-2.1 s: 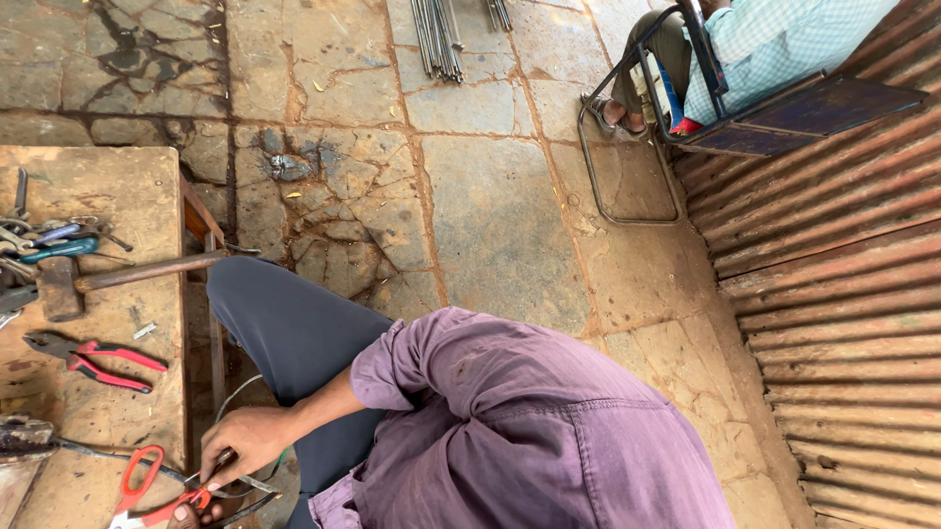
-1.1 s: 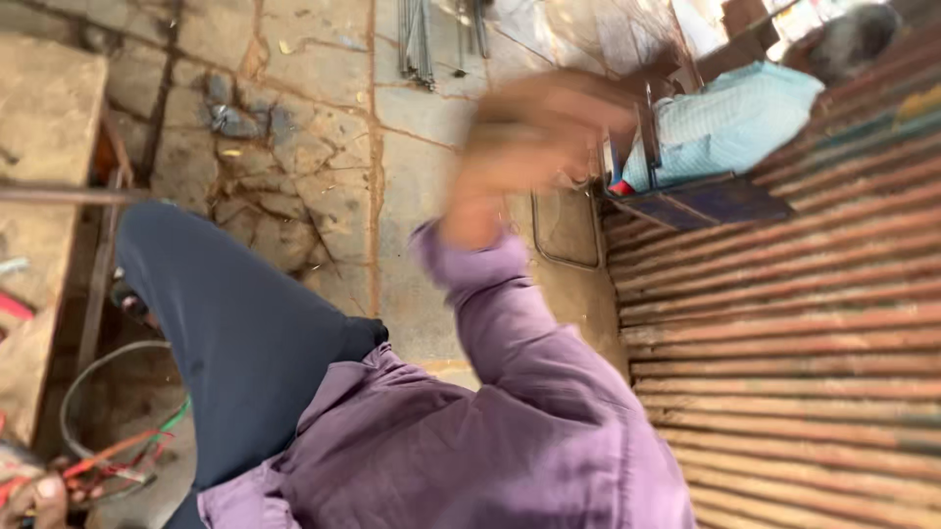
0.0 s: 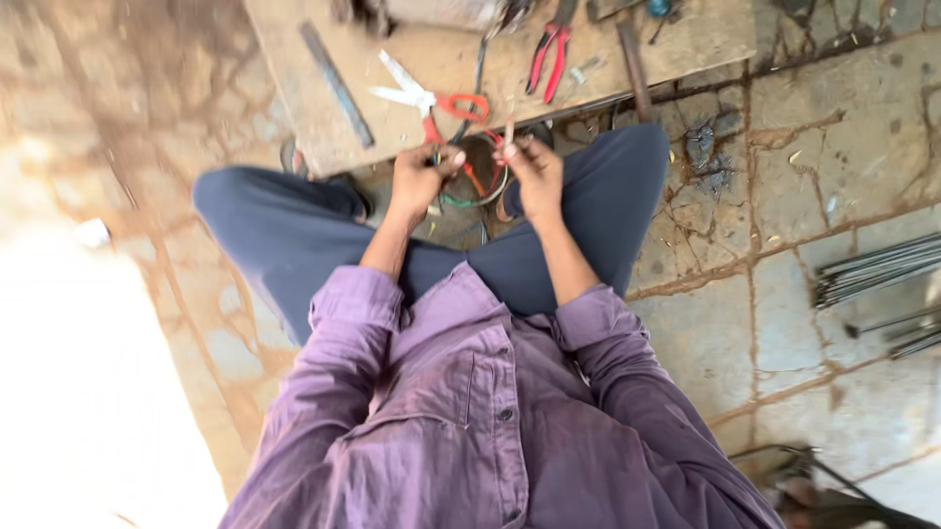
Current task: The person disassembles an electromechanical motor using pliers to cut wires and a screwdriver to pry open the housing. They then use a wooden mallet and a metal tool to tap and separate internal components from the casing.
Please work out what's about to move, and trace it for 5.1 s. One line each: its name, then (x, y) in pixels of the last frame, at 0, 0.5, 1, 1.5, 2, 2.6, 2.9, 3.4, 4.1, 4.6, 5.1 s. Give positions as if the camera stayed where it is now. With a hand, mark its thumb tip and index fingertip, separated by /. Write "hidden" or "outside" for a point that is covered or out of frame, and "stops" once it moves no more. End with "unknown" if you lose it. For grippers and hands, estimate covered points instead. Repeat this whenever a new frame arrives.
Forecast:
red test lead with probe: (500, 150) (485, 157) (482, 162) (483, 160) (482, 158) (481, 160) (482, 160) (487, 151) (483, 157) (497, 121) (503, 46)
black cable with coloured wire ends: (459, 135) (453, 143) (452, 145) (455, 145) (456, 144) (455, 145) (456, 145) (458, 144) (455, 142) (438, 148) (428, 147)
left hand: (461, 155)/(459, 157) (476, 155)/(474, 155) (478, 158)/(476, 154) (480, 158)/(476, 157) (480, 158)/(477, 156) (479, 158)/(475, 156) (481, 159)/(477, 156) (481, 157)/(477, 156) (468, 146)/(471, 143) (449, 127)/(451, 133) (437, 122)/(439, 131)
right hand: (508, 145)/(501, 142) (492, 154)/(491, 137) (487, 158)/(477, 143) (490, 150)/(489, 138) (493, 154)/(490, 142) (491, 156)/(488, 146) (488, 157)/(484, 147) (495, 148)/(495, 136) (482, 165)/(489, 154) (503, 95)/(504, 85) (505, 33)/(515, 31)

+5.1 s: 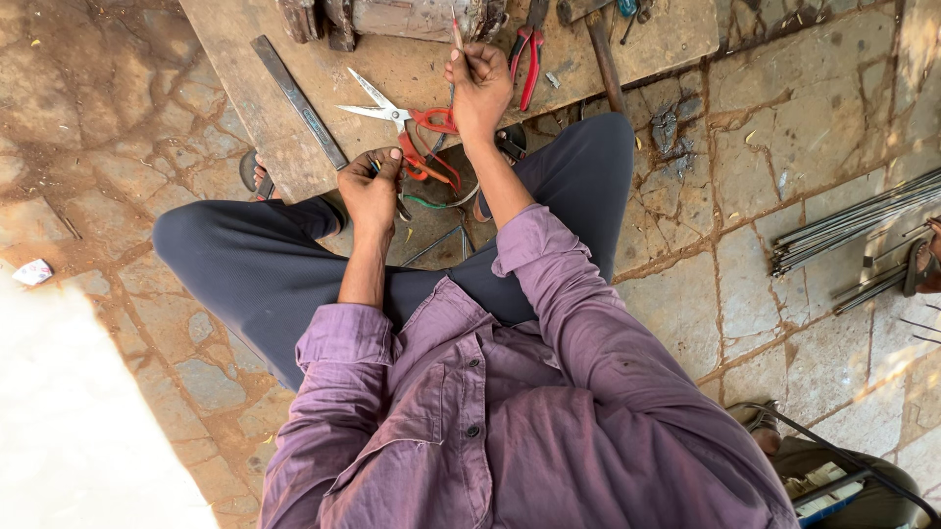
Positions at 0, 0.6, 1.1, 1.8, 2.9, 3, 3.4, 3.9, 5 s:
red test lead with probe: (457, 66) (450, 69) (455, 72) (452, 69) (439, 131) (426, 159) (416, 159) (413, 156) (446, 68)
left hand: (397, 151)/(400, 159) (396, 148)/(399, 154) (390, 148)/(394, 155) (399, 151)/(403, 150) (392, 145)/(395, 153) (391, 143)/(395, 149) (389, 151)/(397, 144) (394, 152)/(398, 143) (376, 145)/(377, 149)
right hand: (458, 54)/(467, 50) (451, 61)/(449, 52) (461, 60)/(459, 50) (459, 61)/(457, 53) (443, 115)/(436, 111) (429, 153)/(423, 144) (419, 163)/(421, 155) (421, 161)/(421, 153) (448, 62)/(457, 68)

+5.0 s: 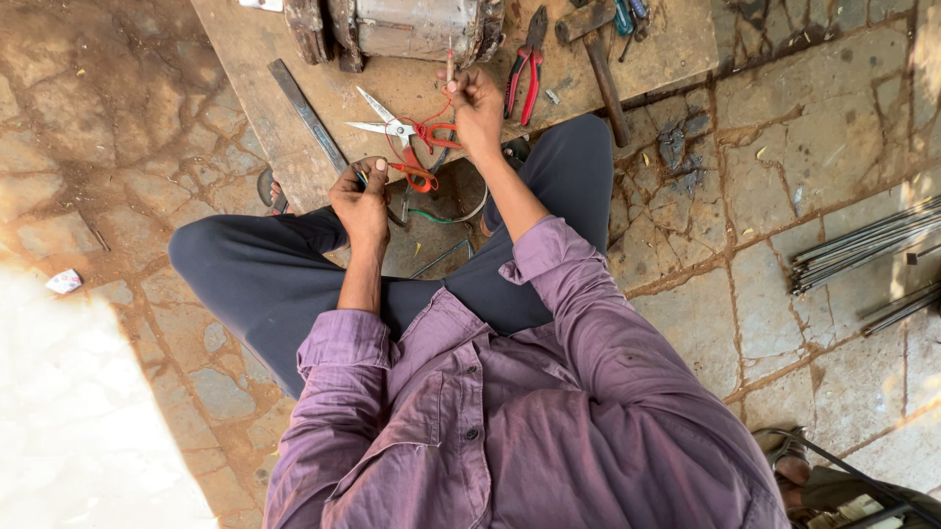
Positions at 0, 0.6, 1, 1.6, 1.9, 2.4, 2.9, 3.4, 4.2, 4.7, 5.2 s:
orange-handled scissors: (407, 132) (407, 132) (407, 132) (407, 132) (407, 132) (407, 132) (407, 132) (407, 132) (407, 132) (528, 92) (633, 41)
red test lead with probe: (448, 91) (448, 90) (444, 90) (442, 91) (441, 122) (468, 178) (694, 33) stops
steel cylindrical motor: (401, 28) (401, 28) (401, 28) (401, 28) (401, 28) (401, 28) (401, 28) (401, 28) (401, 28) (401, 28) (389, 3)
black cable with coloured wire ends: (387, 198) (387, 197) (387, 196) (388, 196) (393, 197) (423, 175) (428, 172) (422, 177) (411, 168) (415, 157) (415, 157)
left hand: (381, 162)/(382, 165) (383, 161)/(384, 165) (384, 161)/(385, 165) (385, 163)/(386, 166) (390, 164)/(389, 166) (428, 178)/(423, 181) (429, 198)/(421, 200) (447, 220)/(434, 218) (397, 162)/(374, 156) (405, 127)/(388, 93) unknown
right hand: (451, 86)/(459, 90) (452, 84)/(462, 87) (449, 85)/(458, 87) (448, 85)/(458, 89) (438, 117)/(435, 115) (475, 179)/(478, 166) (746, 24)/(742, 23) (664, 43)/(661, 51) (440, 133)/(436, 103) (526, 124)/(525, 107) (630, 43)/(646, 45)

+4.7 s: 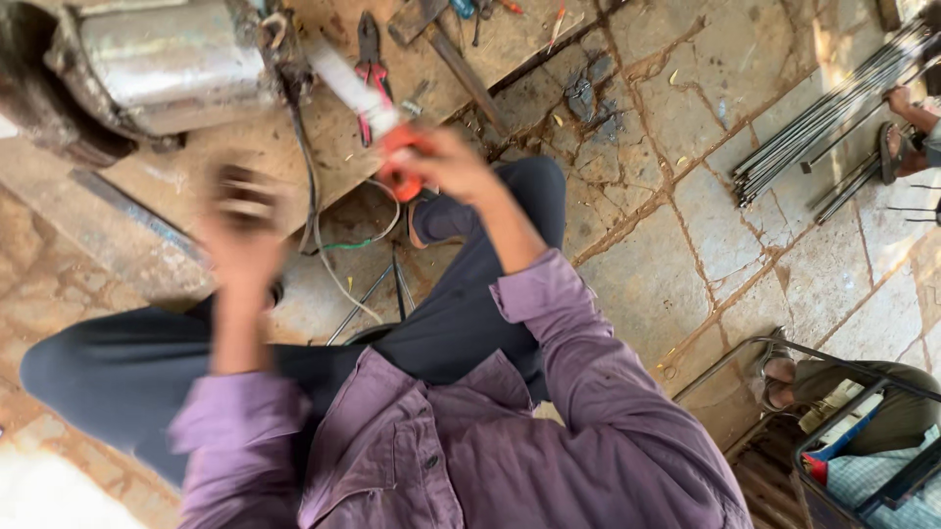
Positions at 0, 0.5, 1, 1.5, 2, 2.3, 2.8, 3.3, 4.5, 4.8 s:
orange-handled scissors: (385, 125) (487, 28) (510, 40) stops
steel cylindrical motor: (162, 62) (179, 61) (190, 60) (197, 104) (179, 136) (195, 160) stops
wooden-handled hammer: (438, 41) (438, 41) (438, 41) (438, 41) (438, 41) (438, 41) (452, 50) (449, 38) (580, 244) (530, 211)
flat steel chisel: (140, 215) (140, 215) (140, 215) (140, 215) (140, 215) (140, 215) (160, 208) (21, 228) (311, 270) (310, 218)
black cable with coloured wire ends: (313, 220) (313, 220) (313, 220) (300, 96) (316, 211) (263, 281) stops
right hand: (397, 155)/(393, 136) (486, 29)/(504, 24) (334, 12)/outside (278, 23)/(280, 55) (304, 218)/(318, 214) (385, 123)/(397, 144) (463, 96)/(489, 67) (468, 78)/(497, 74) (559, 284)/(521, 272) (530, 260)/(501, 245)

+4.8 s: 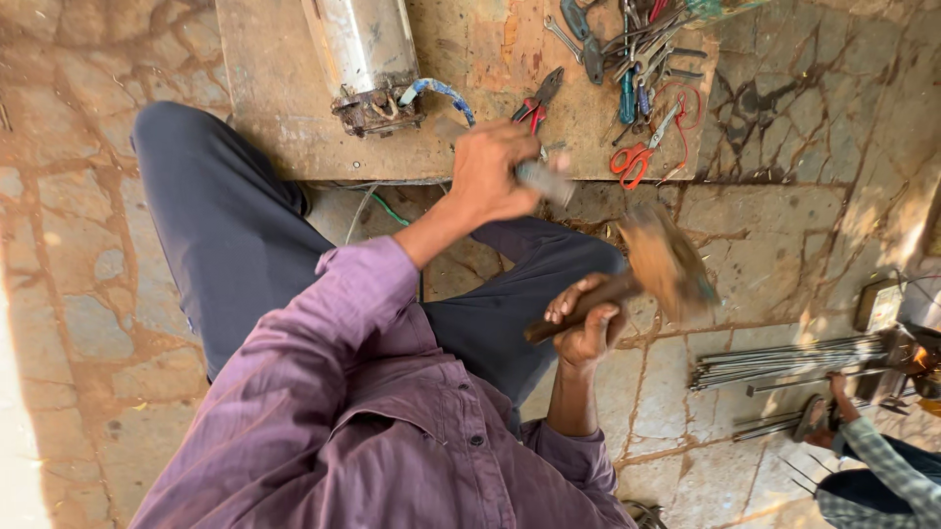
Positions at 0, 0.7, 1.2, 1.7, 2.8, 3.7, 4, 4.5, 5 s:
wooden-handled hammer: (644, 276) (611, 181) (595, 120) (668, 140) (673, 146) (582, 157) (727, 184) (613, 162) (647, 102)
flat steel chisel: (512, 165) (497, 120) (491, 118) (492, 111) (479, 115) (476, 120) (480, 120) (481, 137) (352, 182)
left hand: (549, 155)/(515, 169) (534, 92)/(517, 113) (527, 85)/(508, 113) (525, 81)/(504, 113) (510, 75)/(494, 111) (513, 83)/(493, 117) (513, 83)/(494, 114) (517, 110)/(495, 128) (378, 173)/(375, 178)
right hand: (615, 314)/(584, 288) (632, 243)/(589, 232) (629, 200)/(589, 208) (679, 205)/(624, 215) (689, 212)/(624, 221) (609, 207)/(572, 232) (695, 228)/(635, 230) (637, 208)/(589, 232) (594, 161)/(595, 175)

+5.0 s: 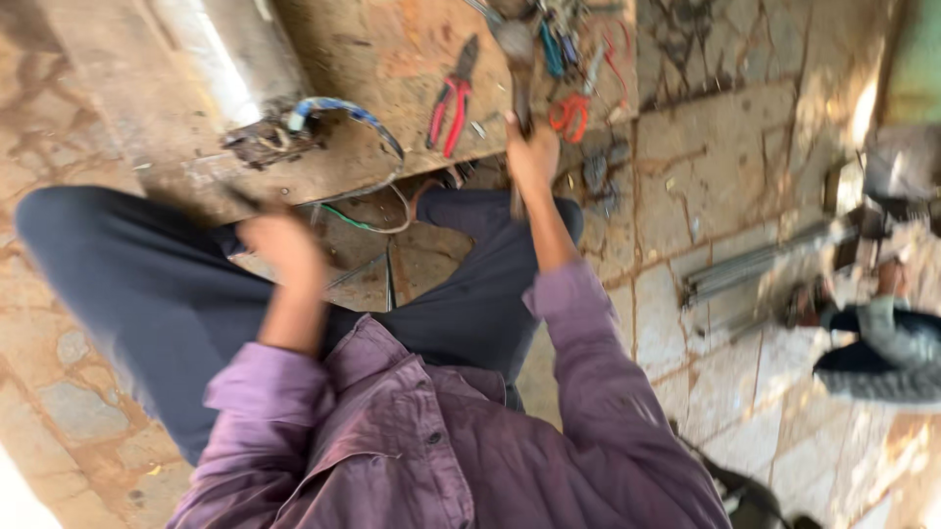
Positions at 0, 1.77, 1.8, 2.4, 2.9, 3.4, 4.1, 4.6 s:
steel cylindrical motor: (235, 66) (235, 66) (235, 66) (235, 66) (270, 82) (275, 84) (269, 80) (267, 76)
wooden-handled hammer: (518, 66) (498, 57) stops
flat steel chisel: (257, 210) (196, 137) stops
small silver wrench: (482, 10) hidden hidden (402, 66) (389, 57) (377, 58) (383, 71) (362, 68)
black cable with coloured wire ends: (390, 176) (390, 176) (390, 176) (327, 194) (336, 192) (339, 189) stops
left hand: (283, 191)/(283, 198) (371, 95)/(347, 65) (373, 102)/(351, 69) (336, 161)/(292, 111) (343, 163)/(250, 64) (338, 159)/(246, 62) stops

